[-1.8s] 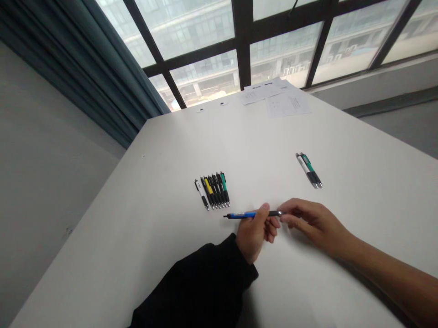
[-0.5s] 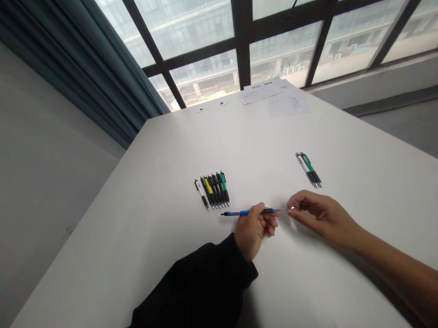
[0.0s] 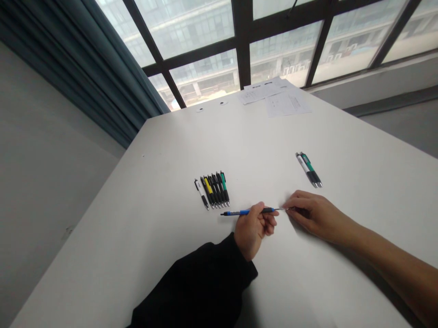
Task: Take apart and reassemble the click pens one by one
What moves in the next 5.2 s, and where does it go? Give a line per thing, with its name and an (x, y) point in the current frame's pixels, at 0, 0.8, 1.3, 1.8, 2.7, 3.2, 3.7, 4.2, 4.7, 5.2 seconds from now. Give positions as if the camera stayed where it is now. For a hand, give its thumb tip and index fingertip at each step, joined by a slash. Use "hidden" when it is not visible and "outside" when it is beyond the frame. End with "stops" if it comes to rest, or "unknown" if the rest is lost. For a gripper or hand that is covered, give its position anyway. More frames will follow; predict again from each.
thin ink refill: (279, 209) (278, 210) (275, 210) (276, 210) (277, 210) (283, 215) (290, 208) (284, 212) (285, 210) (281, 208)
left hand: (264, 200)/(274, 216) (267, 205)/(273, 214) (270, 208)/(267, 214) (270, 208)/(268, 214) (271, 208)/(268, 213) (279, 213)/(276, 219) (265, 202)/(264, 211) (265, 213)/(273, 215) (268, 213)/(276, 211) (276, 217)/(285, 216)
right hand: (291, 211)/(281, 210) (292, 212)/(295, 215) (298, 214)/(303, 218) (293, 210)/(293, 214) (291, 208)/(291, 211) (291, 217)/(291, 220) (305, 206)/(311, 212) (301, 210)/(302, 214) (300, 209)/(300, 214) (298, 212)/(301, 215)

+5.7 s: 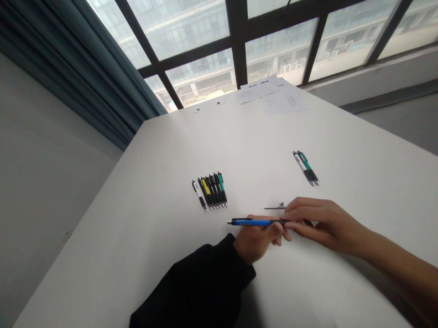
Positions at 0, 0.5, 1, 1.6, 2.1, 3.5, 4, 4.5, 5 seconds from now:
blue click pen barrel: (257, 222) (275, 208) (281, 215) (280, 211) (279, 211) (262, 202) (267, 223) (278, 240) (279, 243)
thin ink refill: (278, 208) (278, 208) (278, 208) hidden hidden (282, 216) (296, 193) (306, 179) (316, 201)
left hand: (282, 222)/(290, 240) (259, 204)/(259, 209) (265, 216)/(265, 212) (261, 213)/(262, 210) (259, 212)/(261, 210) (267, 213)/(257, 188) (270, 217)/(270, 215) (285, 232)/(286, 239) (287, 238)/(291, 250)
right hand: (292, 226)/(282, 226) (302, 210)/(299, 209) (302, 220)/(306, 219) (302, 214)/(309, 215) (305, 216)/(308, 214) (301, 216)/(301, 220) (311, 205)/(316, 203) (330, 204)/(321, 191) (334, 184)/(326, 187)

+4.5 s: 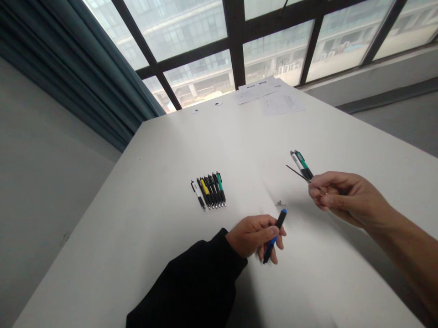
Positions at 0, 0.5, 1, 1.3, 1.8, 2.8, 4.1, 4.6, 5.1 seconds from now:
thin ink refill: (301, 177) (310, 198) (305, 194) (304, 192) (295, 209) hidden hidden hidden hidden
left hand: (281, 228)/(283, 236) (283, 234)/(287, 246) (278, 224)/(281, 232) (277, 221)/(279, 227) (282, 230)/(285, 236) (282, 226)/(282, 228) (285, 230)/(286, 235) (281, 226)/(283, 231) (281, 225)/(283, 230)
right hand: (324, 200)/(316, 187) (328, 180)/(320, 184) (327, 183)/(320, 185) (326, 184)/(319, 186) (298, 206)/(295, 210) (287, 209)/(286, 209) (296, 202)/(306, 215) (294, 205)/(284, 202) (290, 202)/(286, 204)

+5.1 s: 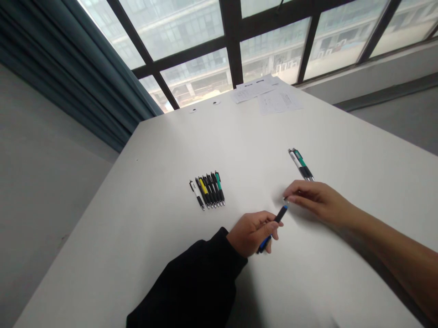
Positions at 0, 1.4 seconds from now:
right hand: (288, 200)/(285, 202) (287, 209)/(297, 217)

